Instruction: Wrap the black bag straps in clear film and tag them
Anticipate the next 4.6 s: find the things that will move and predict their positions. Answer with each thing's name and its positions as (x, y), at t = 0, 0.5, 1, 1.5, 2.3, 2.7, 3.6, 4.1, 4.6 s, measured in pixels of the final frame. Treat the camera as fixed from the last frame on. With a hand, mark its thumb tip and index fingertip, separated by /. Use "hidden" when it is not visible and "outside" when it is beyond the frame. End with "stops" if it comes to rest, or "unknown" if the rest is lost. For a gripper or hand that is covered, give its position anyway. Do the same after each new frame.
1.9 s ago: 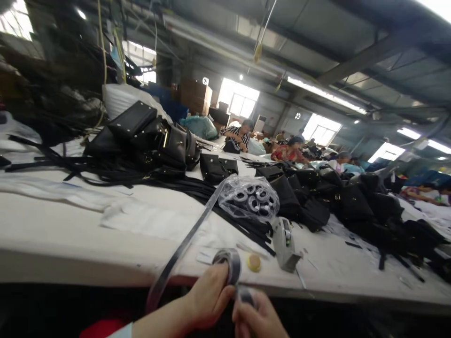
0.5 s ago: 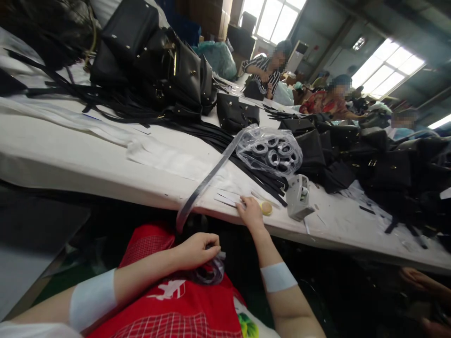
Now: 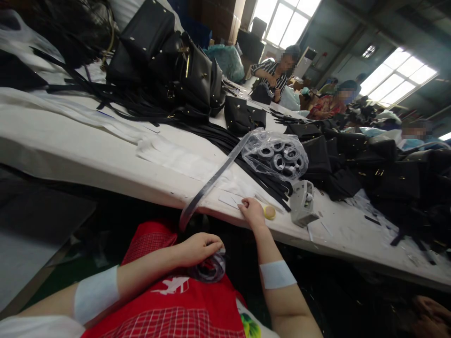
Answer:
black strap in clear film: (209, 266) (207, 261) (206, 261) (206, 263) (217, 263) (217, 264) (222, 254) (242, 255) (241, 254)
white paper tag: (231, 199) (225, 210) (218, 267) (216, 258) (221, 245) (220, 247) (232, 240) (256, 251) (256, 249)
left hand: (222, 245)/(222, 255) (221, 238)/(219, 249) (220, 237)/(218, 249) (219, 240)/(216, 252) (223, 247)/(220, 259) (227, 250)/(221, 247) (233, 243)/(235, 240) (242, 250)/(242, 246) (242, 250)/(242, 247)
right hand: (240, 205)/(242, 204) (243, 221)/(243, 223) (229, 268)/(232, 273) (216, 259)/(222, 262) (225, 239)/(225, 249) (226, 247)/(224, 253) (232, 265)/(227, 240) unknown

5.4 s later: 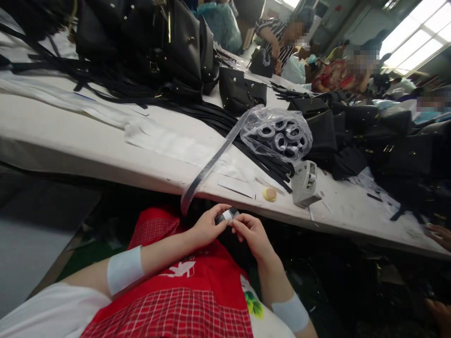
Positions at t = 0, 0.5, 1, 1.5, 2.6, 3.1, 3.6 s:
black strap in clear film: (228, 219) (226, 219) (226, 214) (227, 203) hidden hidden hidden
black strap in clear film: (214, 160) (214, 160) (214, 160) (214, 160) (217, 169) (330, 220) (316, 237)
white paper tag: (228, 216) (227, 216) (226, 212) (230, 200) hidden hidden hidden
left hand: (231, 222)/(231, 210) (230, 222)/(231, 212) (224, 211)/(229, 212) (222, 207)/(231, 200) (208, 211)/(207, 216) (176, 244)/(173, 251) (202, 224)/(186, 245)
right hand: (233, 221)/(232, 227) (228, 221)/(229, 232) (221, 221)/(220, 226) (221, 215)/(216, 203) (231, 174)/(224, 157) unknown

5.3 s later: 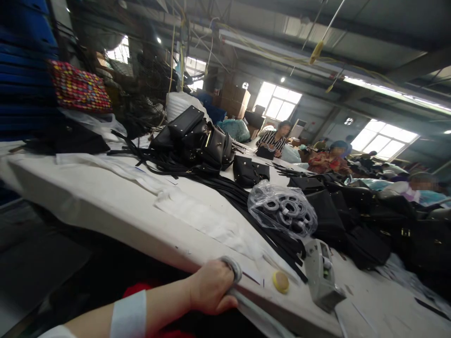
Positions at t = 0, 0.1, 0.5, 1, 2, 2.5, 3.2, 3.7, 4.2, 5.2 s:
black strap in clear film: (243, 296) (264, 304) (244, 284) (250, 302) (242, 295) (234, 275) (228, 305) outside outside outside
left hand: (242, 306)/(239, 291) (249, 302)/(237, 328) (238, 238)/(254, 256) (245, 256)/(249, 302) (242, 267)/(236, 310) (234, 232)/(243, 243) (234, 270)/(231, 311) (228, 320)/(228, 332) (227, 320)/(222, 337) (224, 313)/(224, 329)

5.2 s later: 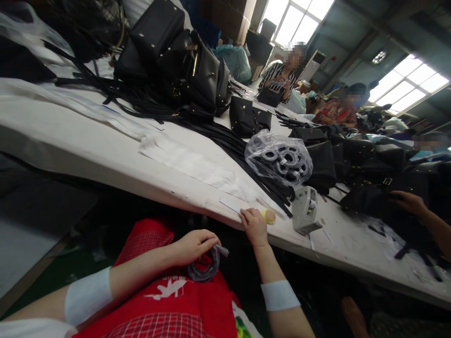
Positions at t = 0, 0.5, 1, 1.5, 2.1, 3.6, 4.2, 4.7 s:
black strap in clear film: (205, 262) (205, 262) (205, 262) (204, 258) (199, 260) (197, 266) (202, 271) (203, 269)
white paper tag: (232, 204) (231, 203) (234, 203) (216, 230) (168, 298) (192, 261) (210, 252) (203, 252)
left hand: (219, 240)/(219, 249) (219, 240)/(218, 249) (220, 241)/(219, 249) (215, 237)/(213, 247) (211, 241)/(208, 250) (207, 242)/(209, 251) (218, 249)/(211, 264) (215, 246)/(210, 251)
right hand: (241, 214)/(240, 211) (244, 213)/(241, 211) (242, 210)/(241, 213) (237, 235)/(234, 229) (197, 310)/(183, 293) (207, 259)/(213, 260) (216, 238)/(213, 249) (220, 242)/(214, 250)

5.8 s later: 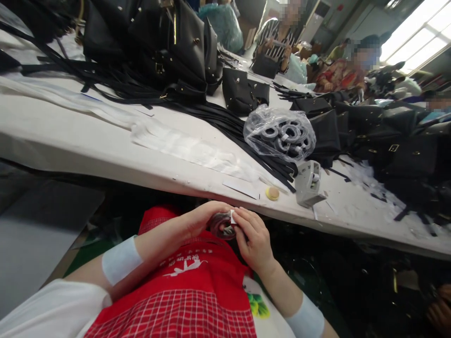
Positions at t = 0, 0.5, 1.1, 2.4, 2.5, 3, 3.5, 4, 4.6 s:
black strap in clear film: (223, 224) (230, 222) (238, 233) (224, 220) (223, 221) (221, 217) (221, 211) stops
white paper tag: (233, 217) (230, 215) (238, 227) (227, 214) (227, 214) (224, 213) (221, 203) stops
left hand: (233, 214)/(237, 217) (239, 212)/(239, 214) (247, 223)/(245, 224) (234, 213)/(232, 211) (232, 211)/(231, 210) (227, 209)/(227, 204) (228, 220)/(233, 215) stops
right hand: (241, 228)/(231, 215) (306, 203)/(305, 195) (327, 194)/(323, 197) (233, 214)/(230, 220) (231, 215)/(229, 221) (241, 213)/(234, 215) (240, 216)/(236, 214) (235, 218)/(231, 216) (242, 216)/(235, 215)

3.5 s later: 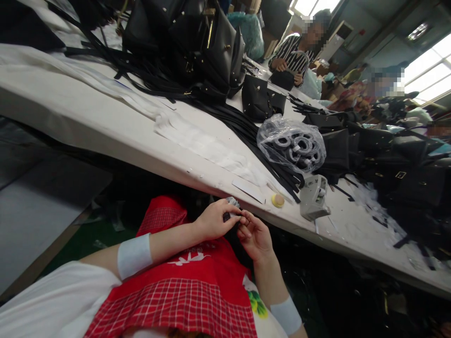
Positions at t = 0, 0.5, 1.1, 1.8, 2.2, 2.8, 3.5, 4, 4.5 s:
black strap in clear film: (231, 208) (231, 208) (233, 208) (230, 207) (230, 206) (229, 206) (223, 201) (229, 209) (229, 205)
white paper tag: (232, 201) (231, 202) (233, 202) (231, 201) (230, 200) (230, 201) (232, 208) (233, 214) (234, 213)
right hand: (249, 216)/(245, 213) (244, 217)/(240, 215) (251, 216)/(244, 214) (248, 217)/(241, 210) (246, 218)/(240, 210) (244, 218)/(239, 212) (247, 219)/(243, 221) (255, 217)/(251, 220) (251, 219)/(249, 220)

